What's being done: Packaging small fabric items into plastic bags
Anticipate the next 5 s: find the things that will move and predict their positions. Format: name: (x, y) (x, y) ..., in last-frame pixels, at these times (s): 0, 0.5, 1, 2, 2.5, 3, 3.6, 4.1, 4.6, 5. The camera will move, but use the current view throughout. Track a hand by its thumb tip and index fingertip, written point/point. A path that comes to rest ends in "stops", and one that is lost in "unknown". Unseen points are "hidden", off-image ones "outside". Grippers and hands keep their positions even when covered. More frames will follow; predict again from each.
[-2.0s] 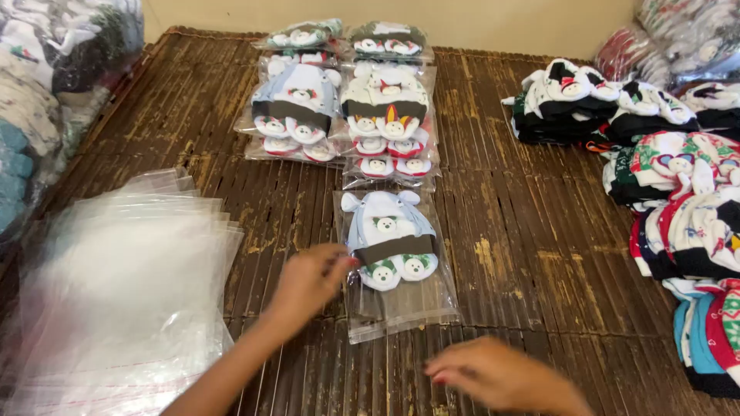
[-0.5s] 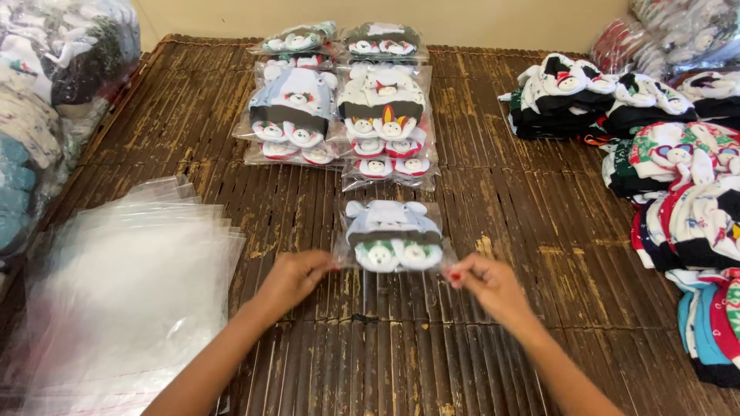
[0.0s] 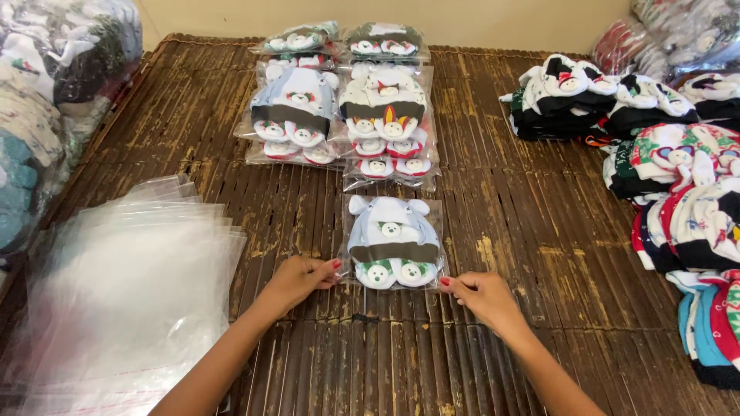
bagged blue bear hat and booties set: (392, 243) (394, 241) (358, 163) (290, 77) stops
stack of black-brimmed baby hats with booties: (558, 106) (558, 106) (558, 106) (558, 106) (558, 106) (574, 103) (557, 181) (571, 256) (569, 288) (569, 288)
white snowman hat with ears and black brim: (562, 90) (562, 90) (562, 90) (562, 90) (562, 90) (575, 91) (559, 172) (577, 244) (580, 261) (598, 252)
white snowman bootie: (561, 75) (561, 75) (561, 75) (561, 75) (561, 75) (560, 86) (542, 162) (553, 225) (581, 236) (517, 253)
white snowman bootie: (594, 77) (594, 77) (594, 77) (594, 77) (594, 77) (602, 77) (593, 156) (619, 234) (619, 241) (558, 256)
left hand: (336, 266)/(335, 281) (359, 251)/(354, 247) (315, 177)/(314, 168) (283, 80)/(274, 55) (354, 278)/(356, 257) (363, 281)/(361, 262) (351, 248)/(350, 223) (348, 261)/(349, 236) (346, 272)/(348, 246) (352, 271)/(356, 250)
right hand: (445, 281)/(446, 292) (450, 282)/(446, 266) (442, 302)/(438, 287) (447, 258)/(438, 244) (530, 129)/(508, 106) (518, 129)/(524, 121) (498, 223)/(502, 216) (495, 296)/(488, 285) (563, 300)/(572, 243) (610, 251)/(607, 245)

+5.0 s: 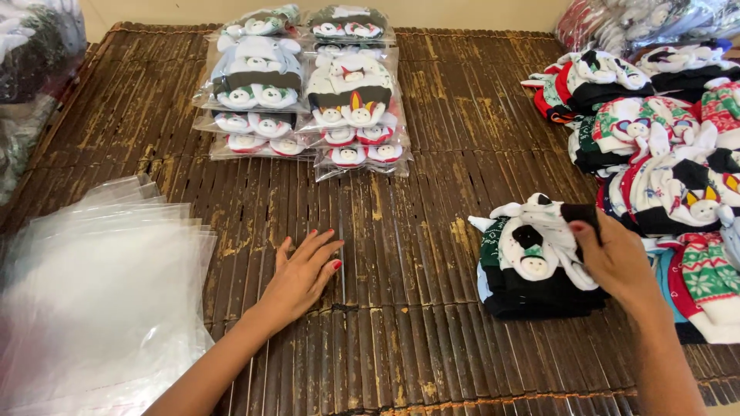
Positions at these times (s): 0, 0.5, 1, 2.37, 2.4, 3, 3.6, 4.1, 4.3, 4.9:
white snowman hat with ears and black brim: (569, 231) (502, 190) (381, 290) (375, 278) (376, 279) (380, 275) (382, 261) (385, 267) (385, 268) (387, 275)
white snowman bootie: (490, 239) (421, 262) (361, 283) (359, 274) (359, 276) (357, 269) (366, 277) (425, 238) (378, 305) (360, 318)
white snowman bootie: (531, 238) (467, 259) (407, 279) (401, 275) (402, 276) (430, 236) stops
left hand: (335, 267)/(338, 245) (344, 255)/(382, 272) (369, 271)/(356, 241) (353, 265)/(351, 234) (352, 266)/(350, 234) (334, 250)/(332, 224) (370, 273)/(363, 262) (367, 288)/(368, 284) (364, 283)/(371, 277) (365, 282)/(365, 284)
right hand: (580, 230)/(577, 225) (525, 216)/(531, 195) (423, 242)/(431, 264) (394, 304)/(394, 271) (393, 315)/(393, 277) (417, 261)/(421, 236) (379, 288)/(372, 271) (439, 234)/(436, 224) (396, 320)/(378, 307) (358, 340)/(354, 312)

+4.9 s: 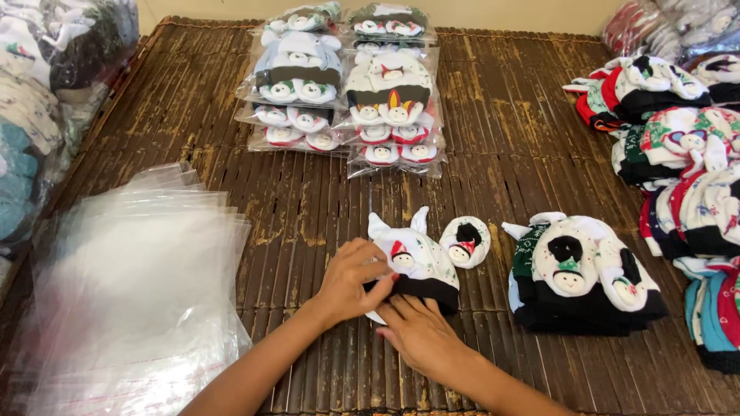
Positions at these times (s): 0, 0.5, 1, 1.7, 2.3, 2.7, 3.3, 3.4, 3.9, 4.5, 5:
white snowman hat with ears and black brim: (413, 268) (414, 267) (413, 267) (411, 270) (404, 270) (403, 259) (408, 258) (408, 258) (401, 253) stops
white snowman bootie: (383, 310) (388, 308) (382, 308) (385, 317) (384, 317) (392, 304) (394, 298) stops
white snowman bootie: (465, 242) (465, 242) (465, 242) (465, 242) (465, 242) (465, 242) (466, 229) (460, 232) (428, 272) (422, 292) (430, 295)
left hand: (391, 274)/(390, 276) (390, 284)/(398, 272) (382, 269)/(398, 266) (376, 263)/(392, 247) (373, 253)/(362, 213) (383, 248)/(386, 213) (395, 288)/(404, 270) (395, 285)/(399, 270) (396, 266)/(393, 263) (404, 277)/(408, 273) (396, 295)/(423, 271)
right hand: (380, 330)/(377, 303) (418, 331)/(418, 331) (394, 325)/(389, 306) (393, 341)/(388, 326) (443, 285)/(440, 287) (452, 258)/(437, 244) (465, 249)/(458, 232) (466, 248)/(461, 233) (429, 294)/(430, 273) (431, 315)/(423, 281) (453, 298)/(439, 274)

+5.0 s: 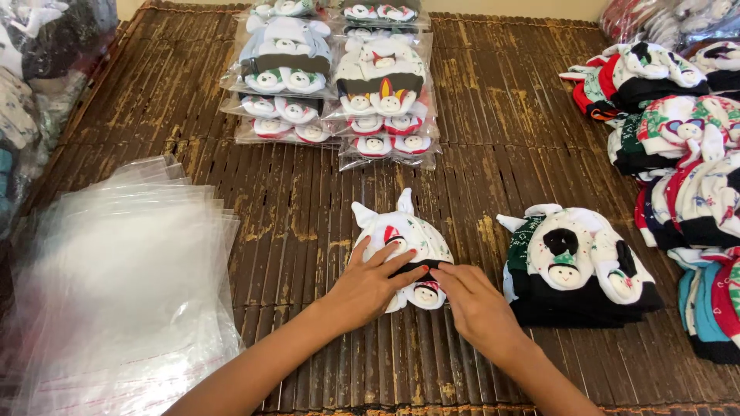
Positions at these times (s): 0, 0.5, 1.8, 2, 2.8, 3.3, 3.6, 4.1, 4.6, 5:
white snowman bootie: (394, 300) (394, 300) (379, 302) (379, 303) (382, 296) stops
left hand: (391, 292)/(419, 268) (387, 296)/(420, 273) (365, 298)/(369, 277) (364, 295)/(368, 282) (371, 286)/(382, 279) (379, 283)/(377, 278) (379, 286)/(381, 278) (371, 271)/(383, 265) (365, 274)/(379, 266) (365, 273)/(375, 262)
right hand: (448, 295)/(434, 271) (443, 291)/(439, 281) (391, 296)/(392, 293) (390, 300)/(391, 295) (443, 267)/(437, 262) (434, 279)/(434, 277) (428, 275)/(432, 270) (442, 262)/(432, 256) (438, 273)/(426, 268) (433, 269)/(417, 252)

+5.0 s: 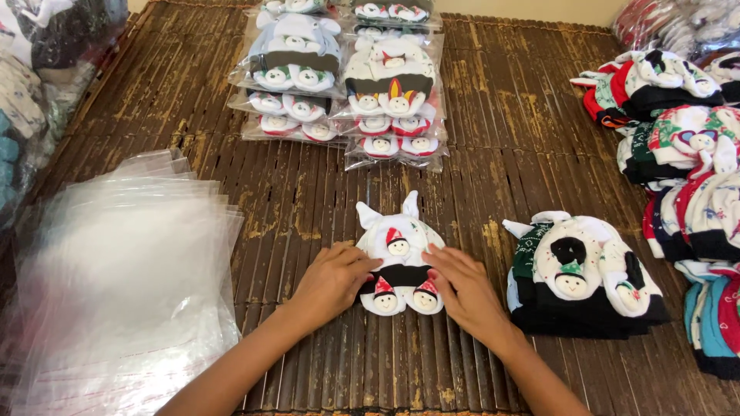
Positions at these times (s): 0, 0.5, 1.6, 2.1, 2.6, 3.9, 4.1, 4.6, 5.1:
white snowman hat with ears and black brim: (401, 253) (398, 251) (397, 253) (397, 253) (397, 253) (413, 298) stops
white snowman bootie: (385, 299) (385, 299) (385, 299) (385, 299) (385, 299) (404, 347) stops
white snowman bootie: (425, 298) (425, 298) (425, 298) (425, 298) (425, 298) (447, 344) stops
clear plastic bag: (129, 300) (141, 297) (376, 221) (382, 204) (391, 215) (388, 226) (388, 225) (374, 218) (371, 215)
left hand: (367, 275)/(377, 263) (192, 296)/(194, 268) (394, 297)/(392, 242) (355, 220)/(354, 223) (390, 257)/(384, 256) (392, 279)/(397, 269) (387, 271)/(396, 262) (398, 248)/(417, 230) (407, 258)/(425, 239)
right hand: (436, 273)/(420, 255) (443, 276)/(429, 254) (410, 240)/(409, 253) (438, 249)/(444, 237) (411, 260)/(427, 256) (419, 295)/(447, 246) (397, 312)/(391, 278) (389, 306)/(389, 285) (392, 298)/(389, 284)

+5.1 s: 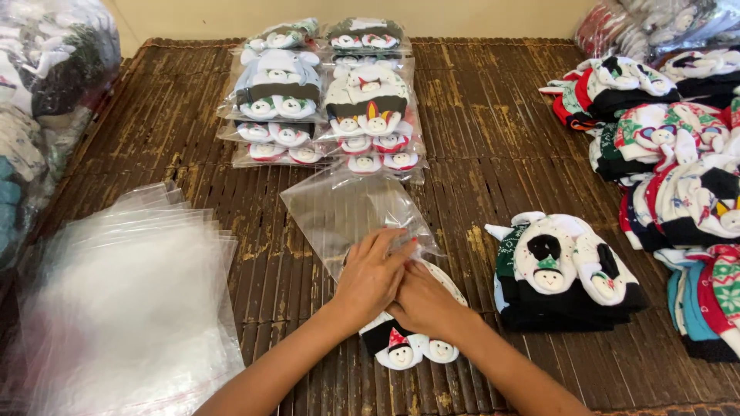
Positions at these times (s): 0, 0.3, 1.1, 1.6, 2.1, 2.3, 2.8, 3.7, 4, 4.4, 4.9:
white snowman hat with ears and black brim: (409, 303) (408, 299) (411, 297) (416, 298) (410, 286) (409, 288) (410, 273) (409, 280) (405, 274) (406, 275) (395, 230)
white snowman bootie: (399, 352) (399, 352) (400, 356) (402, 353) (405, 343) (406, 344) (410, 330) (403, 339) (395, 318) (387, 294) (379, 271)
white snowman bootie: (441, 348) (441, 348) (441, 348) (441, 348) (441, 314) (438, 315) (442, 309) (439, 324) (442, 305) (434, 285) (425, 263)
clear plastic bag: (361, 223) (361, 223) (373, 228) (371, 229) (353, 225) (350, 225) (373, 231) (394, 245) (394, 248) (397, 252) (395, 246)
left hand: (401, 264)/(417, 244) (398, 260)/(413, 233) (405, 281)/(413, 249) (402, 300)/(408, 267) (398, 291)/(400, 259) (400, 288)/(400, 254) (417, 297)/(433, 257) (420, 311)/(439, 286) (417, 306)/(440, 283) (416, 336)/(446, 295) (417, 313)/(439, 288)
right hand: (389, 305)/(385, 291) (399, 292)/(400, 275) (395, 326)/(393, 319) (449, 311)/(463, 301) (466, 289)/(452, 286) (424, 309)/(434, 287) (435, 291)/(438, 265) (430, 380)/(421, 350) (404, 339)/(409, 316) (394, 348)/(398, 318) (386, 277)/(378, 248)

